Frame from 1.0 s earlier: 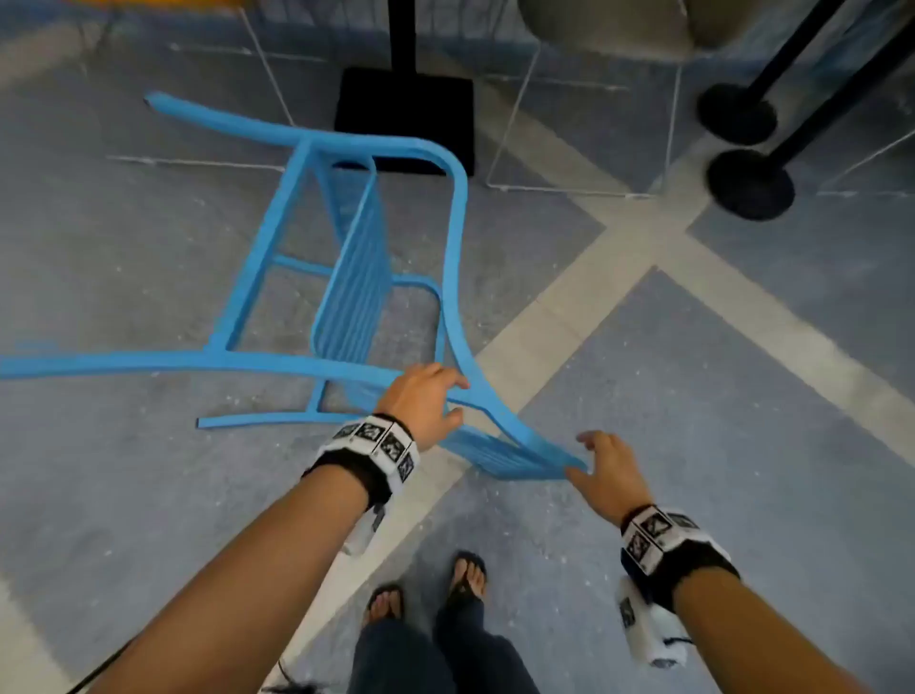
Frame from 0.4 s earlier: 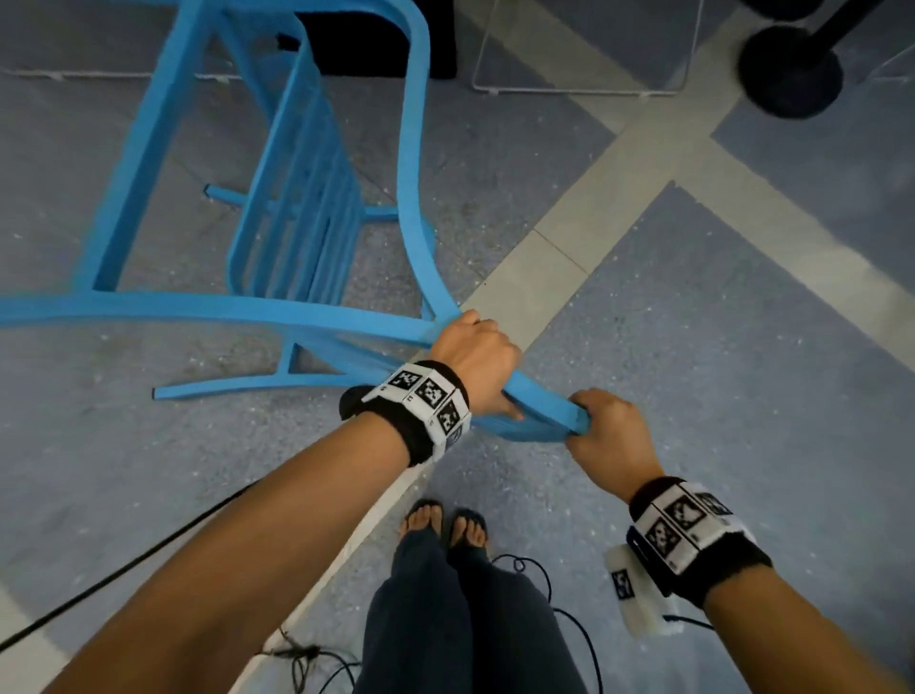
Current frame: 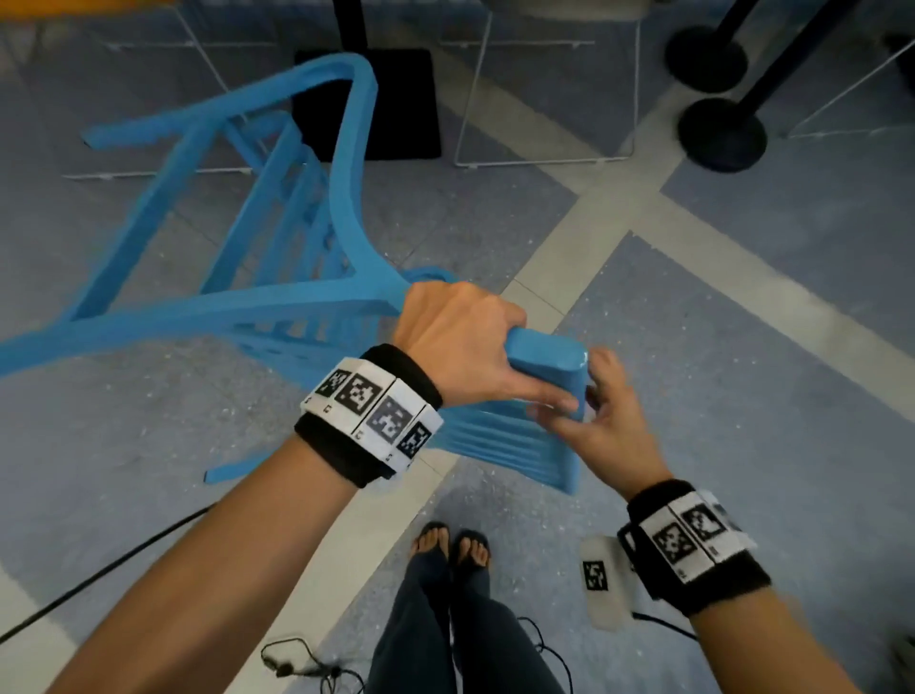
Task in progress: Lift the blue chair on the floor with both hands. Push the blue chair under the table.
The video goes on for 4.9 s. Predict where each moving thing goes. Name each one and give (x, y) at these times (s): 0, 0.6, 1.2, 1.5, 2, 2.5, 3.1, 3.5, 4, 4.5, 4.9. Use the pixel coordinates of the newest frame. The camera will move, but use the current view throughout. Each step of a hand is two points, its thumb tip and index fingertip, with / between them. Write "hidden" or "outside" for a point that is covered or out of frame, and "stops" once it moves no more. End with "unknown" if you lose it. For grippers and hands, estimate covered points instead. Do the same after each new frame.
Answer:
blue slatted chair: (307, 286) (330, 357) (294, 458) (292, 498) (322, 584) (335, 623) (283, 360) (236, 169) (229, 44) outside outside
left hand: (574, 401)/(490, 353) (444, 233)/(381, 247) outside outside outside outside (91, 442)/(99, 465) (69, 200)/(72, 238) (92, 50)/(90, 89) (108, 5)/(110, 43) (112, 11)/(110, 54)
right hand: (528, 413)/(541, 365) (551, 390)/(638, 380) (350, 569)/(455, 519) (289, 651)/(362, 631) outside outside (439, 399)/(466, 422) (371, 190)/(395, 220) (353, 51)/(376, 86) (357, 1)/(376, 29) (384, 13)/(407, 64)

